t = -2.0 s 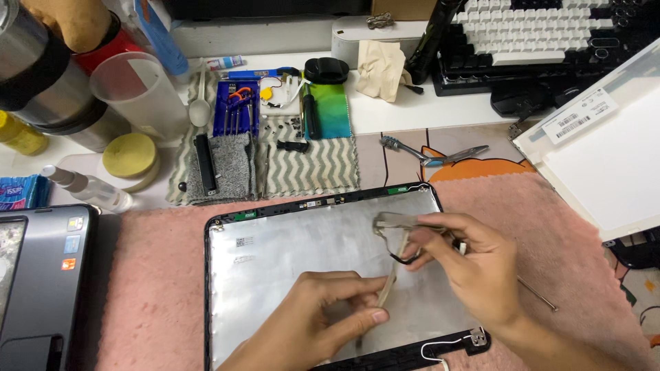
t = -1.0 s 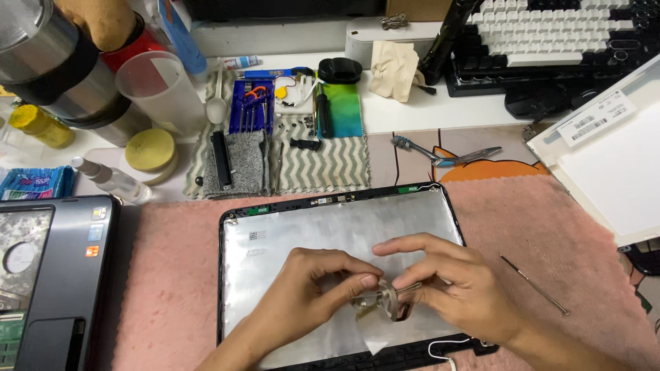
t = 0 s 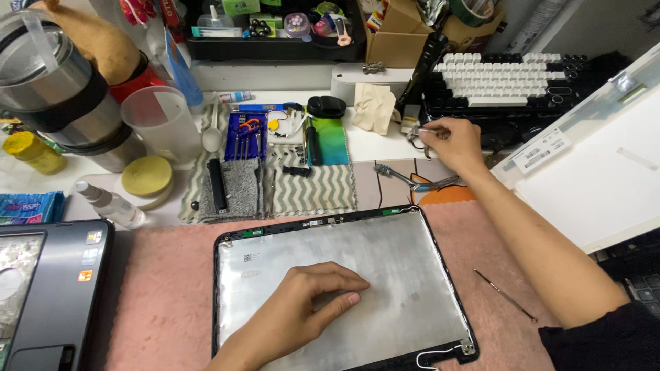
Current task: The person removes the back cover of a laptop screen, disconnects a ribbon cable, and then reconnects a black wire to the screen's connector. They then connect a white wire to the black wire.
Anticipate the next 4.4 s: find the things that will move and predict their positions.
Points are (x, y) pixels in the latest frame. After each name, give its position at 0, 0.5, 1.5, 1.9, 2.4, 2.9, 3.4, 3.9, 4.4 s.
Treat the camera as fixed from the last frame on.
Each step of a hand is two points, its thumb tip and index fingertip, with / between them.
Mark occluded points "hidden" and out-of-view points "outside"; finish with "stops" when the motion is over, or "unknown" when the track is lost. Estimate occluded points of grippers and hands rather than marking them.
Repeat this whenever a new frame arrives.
grey ribbon display cable: (420, 136) (409, 145) stops
foil-lined laptop screen back cover: (340, 297) (340, 297) (340, 297) (340, 297) (340, 297) (328, 297) (326, 298) (312, 295) (317, 290)
left hand: (359, 297)/(370, 290) (306, 254)/(315, 246) (289, 249)/(286, 247) (295, 254)/(293, 250) (299, 255)/(294, 253) (297, 255)/(291, 253) (291, 251)/(285, 248) (294, 254)/(288, 255) (303, 253)/(298, 250)
right hand: (419, 134)/(422, 131) (434, 126)/(433, 123) (445, 334)/(428, 331) outside outside outside outside (450, 335)/(454, 349) (396, 214)/(393, 205)

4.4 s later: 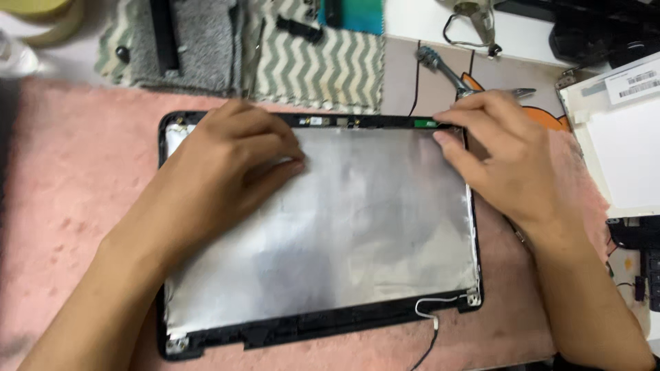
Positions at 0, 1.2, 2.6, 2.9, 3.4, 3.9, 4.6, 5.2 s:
foil-lined laptop screen back cover: (322, 227) (315, 228) (308, 231) stops
left hand: (306, 169)/(297, 163) (310, 172)/(309, 165) (315, 171)/(313, 165) stops
right hand: (440, 132)/(440, 117) (433, 135)/(425, 121) (428, 138)/(425, 129) (413, 160)/(426, 114) (430, 136)/(436, 127) (428, 134)/(436, 119) (437, 123)/(446, 114) (468, 118)/(482, 82)

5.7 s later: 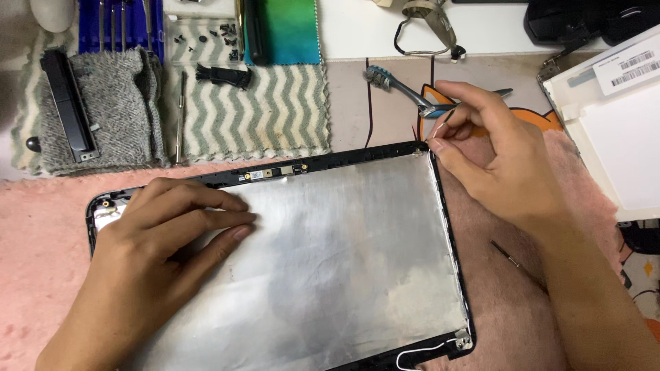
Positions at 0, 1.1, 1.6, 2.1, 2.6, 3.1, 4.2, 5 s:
white antenna wire with green board: (454, 256) (463, 264) (465, 264) (456, 262) (457, 262) (459, 263) (461, 262) (449, 254)
left hand: (251, 234)/(250, 223) (383, 197)/(382, 184) (415, 165)/(419, 153) (412, 152)/(408, 149) (414, 140)/(404, 144) (411, 146)/(414, 145) (417, 154)/(418, 140) (313, 194)/(320, 182)
right hand: (436, 144)/(439, 87) (447, 155)/(441, 143) (443, 160)/(434, 149) (440, 158)/(431, 153) (438, 160)/(433, 154) (440, 159)/(437, 157) (443, 163)/(434, 155) (423, 156)/(415, 139)

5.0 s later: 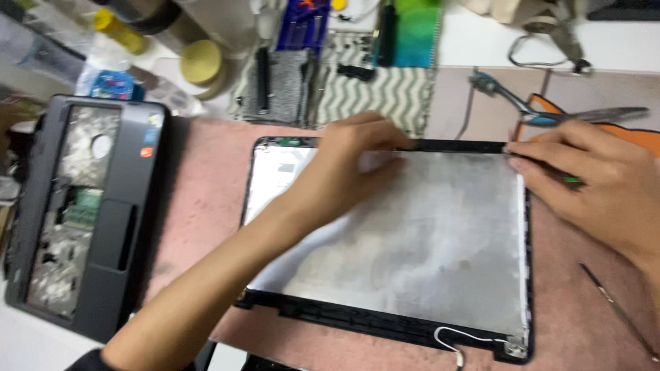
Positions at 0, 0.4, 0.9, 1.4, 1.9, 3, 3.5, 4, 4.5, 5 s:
white antenna wire with green board: (524, 258) (537, 248) (542, 245) (531, 256) (526, 253) (528, 242) (526, 246) (532, 261) (529, 258) (527, 274)
left hand: (400, 160)/(407, 150) (263, 146)/(262, 132) (264, 149)/(267, 145) (271, 162)/(269, 129) (387, 276)/(400, 237) (426, 281)/(430, 255) (428, 281)/(430, 253) (428, 277)/(432, 252) (428, 281)/(435, 252) (428, 283)/(438, 252)
right hand: (516, 156)/(511, 140) (528, 148)/(524, 122) (535, 148)/(529, 124) (529, 156)/(526, 136) (510, 162)/(514, 135) (522, 190)/(532, 186) (512, 186)/(524, 188) (537, 203)/(533, 208) (548, 231)/(538, 230) (520, 273)/(531, 282)

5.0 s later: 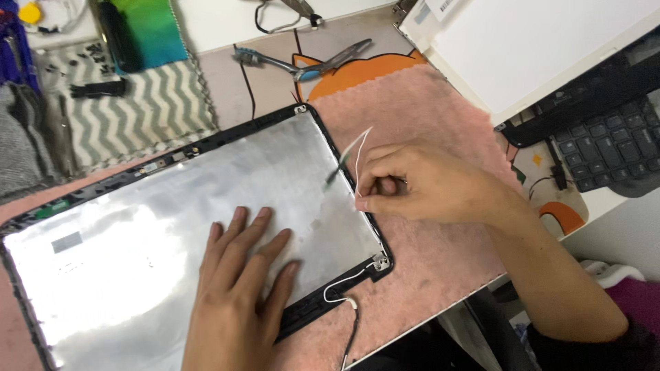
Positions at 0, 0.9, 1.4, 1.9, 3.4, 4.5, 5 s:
white antenna wire with green board: (363, 206) (403, 212) (424, 233) (419, 231) (444, 255) (411, 244) (411, 244)
left hand: (297, 266)/(289, 233) (298, 267)/(290, 234) (298, 266)/(291, 235) (295, 268)/(288, 238) (293, 269)/(286, 240) (267, 268)/(265, 246) outside
right hand: (358, 209)/(369, 210) (406, 216)/(406, 221) (430, 231)/(423, 233) (398, 248)/(391, 246) (446, 259)/(447, 245) (534, 174)/(513, 152) unknown

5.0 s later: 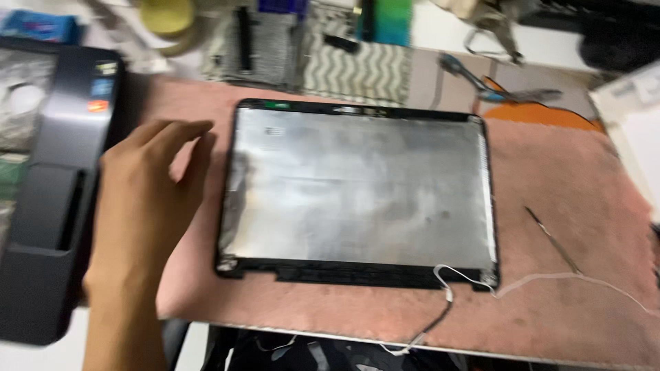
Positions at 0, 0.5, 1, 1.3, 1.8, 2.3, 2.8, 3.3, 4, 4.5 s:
left hand: (207, 139)/(212, 129) (239, 81)/(242, 76) (273, 111)/(276, 98) (274, 115)/(274, 105) (267, 107)/(275, 101) (270, 101)/(279, 84) (263, 93)/(271, 89) (246, 79)/(256, 74) (244, 82)/(252, 66) (263, 98)/(266, 79)

